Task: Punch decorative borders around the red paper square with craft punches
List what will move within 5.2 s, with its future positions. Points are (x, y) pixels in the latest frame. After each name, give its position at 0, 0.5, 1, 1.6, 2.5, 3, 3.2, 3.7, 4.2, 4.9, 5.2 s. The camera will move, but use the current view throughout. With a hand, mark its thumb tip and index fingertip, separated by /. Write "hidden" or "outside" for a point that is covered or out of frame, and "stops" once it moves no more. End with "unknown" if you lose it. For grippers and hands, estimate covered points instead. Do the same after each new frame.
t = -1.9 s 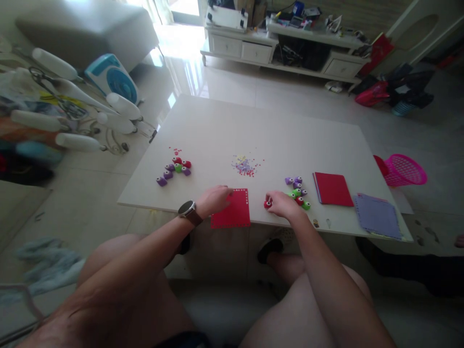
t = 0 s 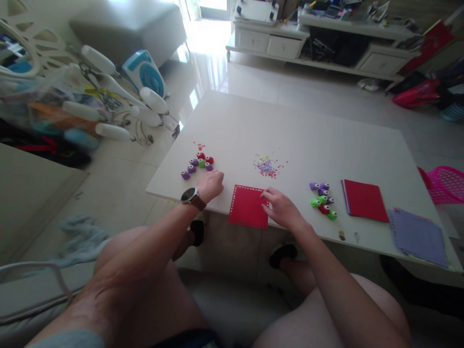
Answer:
red craft punch: (210, 177) (199, 172) (188, 167) stops
left hand: (219, 185)/(221, 184) (207, 179)/(201, 175) (230, 184)/(228, 180) (238, 206)/(243, 182) (242, 207)/(243, 182) stops
right hand: (264, 204)/(260, 203) (267, 206)/(264, 206) (268, 207)/(267, 208) (274, 212)/(276, 201) (273, 214)/(276, 196) stops

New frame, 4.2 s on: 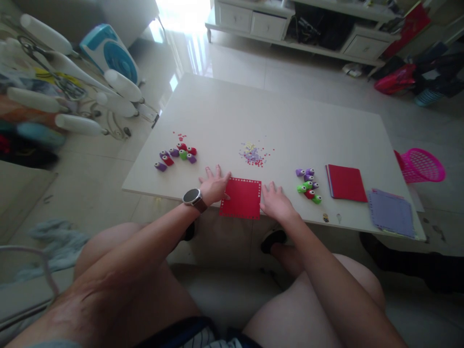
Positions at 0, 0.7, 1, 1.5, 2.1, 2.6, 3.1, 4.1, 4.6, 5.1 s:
red paper square with punched border: (241, 198) (241, 198) (241, 198) (241, 198) (241, 198) (241, 198) (241, 198) (237, 188) stops
left hand: (230, 198)/(229, 174) (230, 199)/(229, 174) (230, 198)/(230, 174) (230, 199)/(229, 174) (230, 198)/(230, 174) (230, 198)/(229, 174) (230, 198)/(230, 174) (262, 207)/(271, 204) (265, 220)/(271, 220) (270, 210)/(277, 196)
right hand: (261, 203)/(264, 184) (261, 203)/(264, 184) (261, 203)/(264, 184) (261, 203)/(264, 184) (261, 203)/(264, 185) (261, 203)/(264, 185) (261, 203)/(264, 185) (261, 187)/(260, 178) (261, 187)/(259, 182) (258, 189)/(256, 188)

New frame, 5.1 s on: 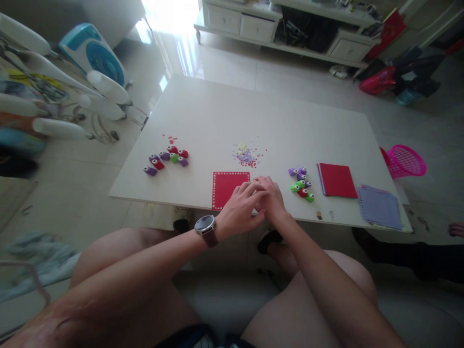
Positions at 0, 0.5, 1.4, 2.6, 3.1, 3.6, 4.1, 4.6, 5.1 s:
left hand: (264, 211)/(271, 197) (265, 208)/(269, 202) (262, 213)/(267, 211) stops
right hand: (252, 190)/(250, 189) (254, 190)/(252, 189) (257, 201)/(256, 198) stops

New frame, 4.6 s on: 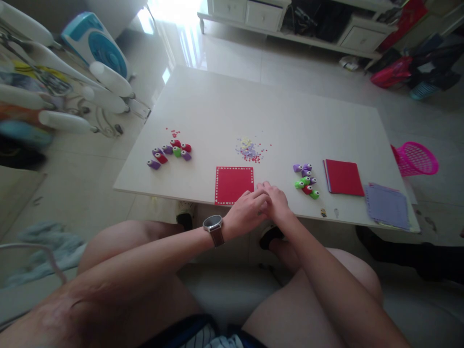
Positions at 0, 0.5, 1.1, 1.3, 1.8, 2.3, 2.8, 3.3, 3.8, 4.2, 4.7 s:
green craft punch: (298, 185) (298, 185) (298, 185) (298, 185) (298, 185) (298, 185) (298, 185) (294, 183) (274, 187) (260, 191) (255, 192)
left hand: (266, 212)/(268, 208) (265, 212)/(270, 207) (264, 214)/(268, 210) (265, 213)/(272, 203) (265, 213)/(273, 203) (265, 213)/(271, 206) (257, 208)/(261, 202) (243, 208)/(250, 207) (248, 202)/(251, 203) (251, 202)/(254, 203) (252, 201)/(256, 203)
right hand: (258, 195)/(258, 193) (258, 196)/(258, 193) (259, 198)/(258, 193) (257, 197)/(257, 193) (257, 197)/(257, 194) (257, 196)/(257, 194) (293, 182)/(293, 176) (299, 185)/(293, 178) (283, 189)/(276, 184) (270, 194)/(264, 191) (266, 194)/(260, 191)

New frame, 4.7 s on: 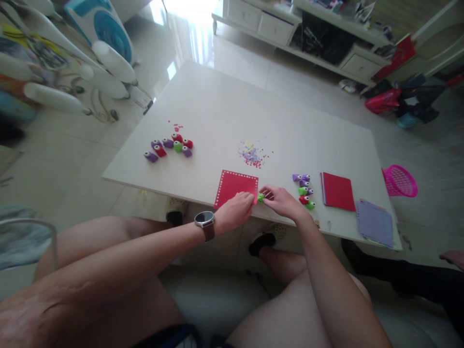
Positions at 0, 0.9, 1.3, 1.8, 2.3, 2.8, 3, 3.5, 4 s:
left hand: (250, 206)/(253, 208) (246, 200)/(247, 198) (244, 204)/(244, 199) (244, 204)/(245, 199) (246, 206)/(245, 198) (253, 199)/(245, 197) (257, 197)/(244, 196) (260, 196)/(244, 195) (252, 199)/(243, 194)
right hand: (264, 200)/(258, 197) (265, 202)/(257, 200) (260, 201)/(258, 197) (257, 198)/(258, 198) (257, 196)/(257, 197) (256, 196)/(258, 195) (254, 197)/(259, 196) (255, 197)/(259, 196) (260, 196)/(262, 196)

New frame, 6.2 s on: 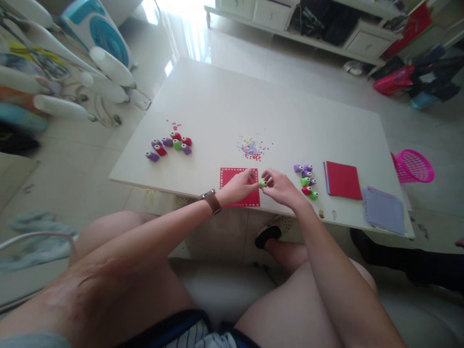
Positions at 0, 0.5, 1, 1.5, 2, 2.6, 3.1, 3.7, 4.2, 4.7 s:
green craft punch: (262, 183) (237, 173) (206, 166) hidden hidden (174, 155) stops
red craft punch: (306, 190) (306, 190) (306, 190) (306, 190) (306, 190) (304, 186) (282, 188) (273, 191) (262, 192) (258, 194)
left hand: (259, 185)/(254, 182) (239, 176)/(239, 172) (205, 168)/(210, 163) (204, 167)/(211, 166) (199, 162)/(196, 158) (245, 205)/(249, 198) (245, 206)/(247, 196) (245, 206)/(251, 203) (248, 201)/(251, 202) (250, 199)/(252, 201)
right hand: (265, 188)/(261, 182) (257, 185)/(255, 176) (257, 186)/(255, 184) (258, 187)/(254, 186) (263, 185)/(260, 184) (301, 190)/(301, 188) (284, 191)/(276, 187) (276, 194)/(271, 194) (264, 194)/(260, 194) (262, 195)/(257, 195)

